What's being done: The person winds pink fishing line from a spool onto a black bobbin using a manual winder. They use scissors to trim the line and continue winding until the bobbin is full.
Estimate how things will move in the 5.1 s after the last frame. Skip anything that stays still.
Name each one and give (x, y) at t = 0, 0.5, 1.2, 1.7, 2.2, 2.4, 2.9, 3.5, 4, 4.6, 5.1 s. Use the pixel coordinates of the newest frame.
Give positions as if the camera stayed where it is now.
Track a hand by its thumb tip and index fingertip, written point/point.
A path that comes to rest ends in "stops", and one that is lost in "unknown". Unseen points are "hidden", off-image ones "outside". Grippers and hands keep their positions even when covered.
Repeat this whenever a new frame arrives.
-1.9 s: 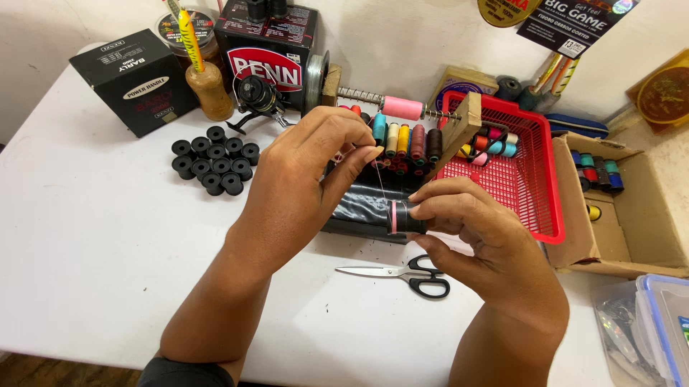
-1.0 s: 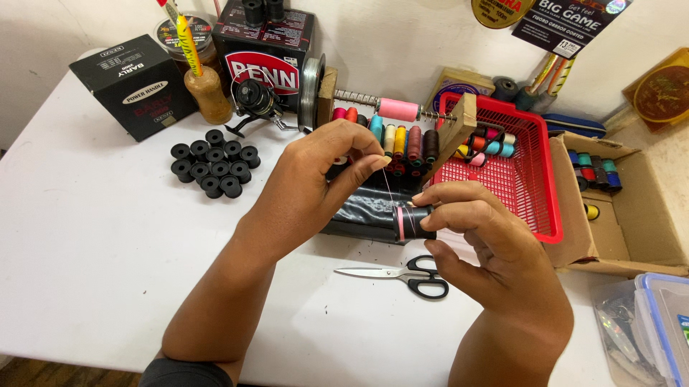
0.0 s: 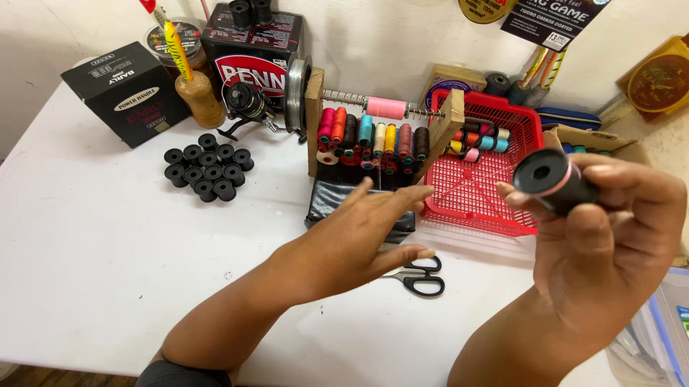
black bobbin with pink line: (553, 182) (520, 145) (424, 173) (389, 198) (389, 197) (385, 202) (391, 212) (445, 174) (434, 155) (410, 159) (408, 158)
left hand: (427, 256)/(434, 192) (402, 258)/(401, 222) (364, 205)/(361, 205) (350, 168)/(346, 171) (344, 160)/(341, 162) (348, 156)/(344, 161) (362, 158)/(362, 165) (399, 168)/(397, 177) (397, 169)/(408, 160) (387, 158)/(394, 150) (387, 157)/(390, 156)
right hand: (594, 212)/(605, 182) (550, 154)/(553, 142) (435, 185)/(440, 158) (400, 221)/(394, 193) (401, 220)/(397, 190) (397, 224)/(389, 200) (407, 233)/(399, 215) (466, 201)/(476, 171) (446, 179)/(462, 159) (407, 178)/(420, 151) (404, 178)/(415, 150)

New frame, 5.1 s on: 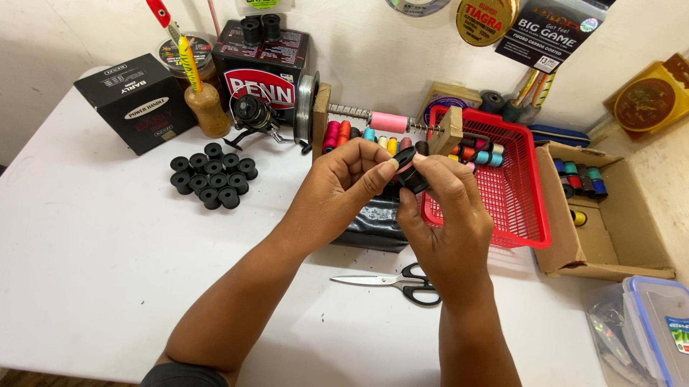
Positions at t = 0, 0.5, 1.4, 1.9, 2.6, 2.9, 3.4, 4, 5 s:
left hand: (391, 168)/(393, 167) (390, 167)/(394, 169) (390, 173)/(402, 159) (392, 178)/(407, 160) (396, 184)/(413, 160) (399, 188)/(411, 162) (398, 187)/(412, 164) (395, 190)/(415, 157) (396, 197)/(408, 166)
right hand: (406, 189)/(418, 163) (405, 187)/(416, 164) (405, 196)/(433, 162) (409, 193)/(420, 166) (417, 199)/(423, 169) (411, 198)/(431, 159) (414, 196)/(418, 168) (414, 197)/(417, 167) (419, 207)/(425, 166)

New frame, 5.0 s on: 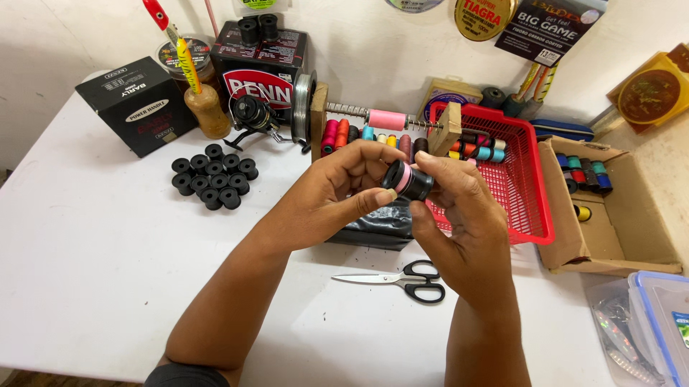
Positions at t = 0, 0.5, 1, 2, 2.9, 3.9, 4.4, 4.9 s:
right hand: (416, 204)/(421, 162) (416, 202)/(421, 165) (413, 201)/(408, 172) (408, 201)/(410, 173) (406, 205)/(408, 165) (410, 202)/(410, 160) (412, 206)/(408, 165) (412, 208)/(409, 172)

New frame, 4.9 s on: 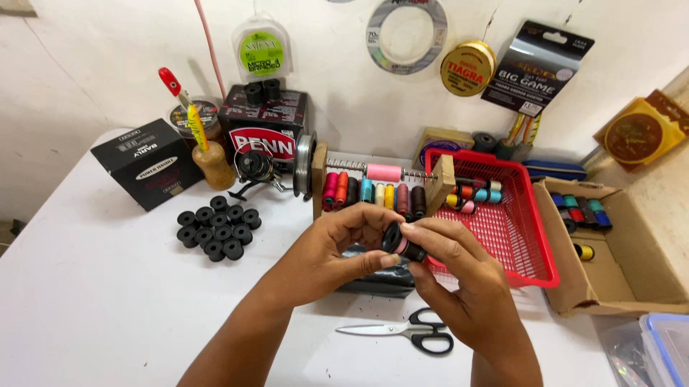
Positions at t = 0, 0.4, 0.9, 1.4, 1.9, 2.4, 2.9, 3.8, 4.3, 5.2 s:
left hand: (395, 261)/(401, 225) (394, 256)/(403, 224) (391, 255)/(402, 218) (390, 254)/(392, 219) (390, 256)/(392, 220) (384, 267)/(399, 225) (388, 267)/(394, 225) (383, 271)/(390, 230) (378, 270)/(388, 225) (382, 268)/(396, 228)
right hand: (413, 264)/(407, 230) (414, 265)/(406, 231) (410, 262)/(422, 219) (408, 258)/(408, 229) (397, 257)/(424, 226) (403, 271)/(403, 239) (398, 269)/(415, 231) (401, 274)/(401, 242) (407, 276)/(407, 238) (406, 270)/(407, 233)

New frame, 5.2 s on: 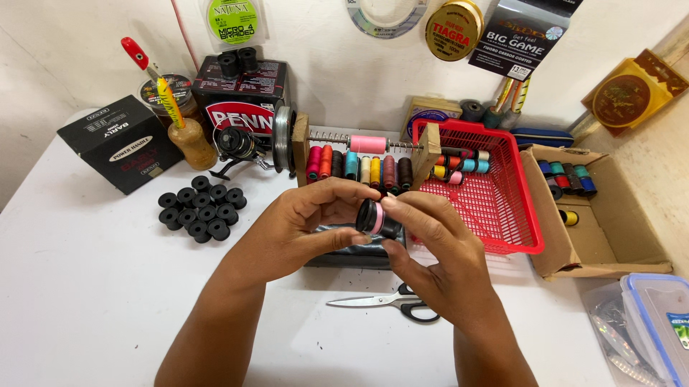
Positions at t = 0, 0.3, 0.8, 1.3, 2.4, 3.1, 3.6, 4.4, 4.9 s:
right hand: (388, 241)/(388, 203) (387, 242)/(384, 214) (383, 239)/(395, 202) (384, 243)/(380, 213) (382, 250)/(381, 215) (387, 251)/(385, 210) (383, 249)/(381, 215) (384, 256)/(388, 211) (382, 238)/(378, 209)

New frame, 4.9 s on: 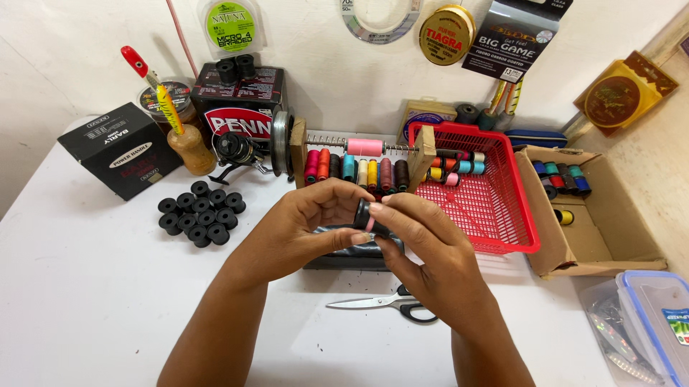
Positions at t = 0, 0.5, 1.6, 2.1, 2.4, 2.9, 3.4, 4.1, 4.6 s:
black bobbin with pink line: (374, 219) (376, 222) (376, 231) (374, 232) (374, 234) (374, 237) (372, 236) (376, 233) (379, 228)
left hand: (367, 240)/(371, 207) (363, 240)/(375, 204) (360, 251)/(373, 210) (362, 256)/(367, 213) (360, 255)/(372, 216) (358, 254)/(369, 216) (359, 253)/(371, 217) (361, 245)/(374, 217) (359, 243)/(370, 209)
right hand: (379, 238)/(375, 209) (383, 244)/(383, 208) (384, 257)/(391, 212) (383, 250)/(375, 220) (380, 257)/(389, 215) (379, 253)/(379, 225) (377, 252)/(379, 221) (387, 253)/(392, 203) (385, 251)/(385, 206)

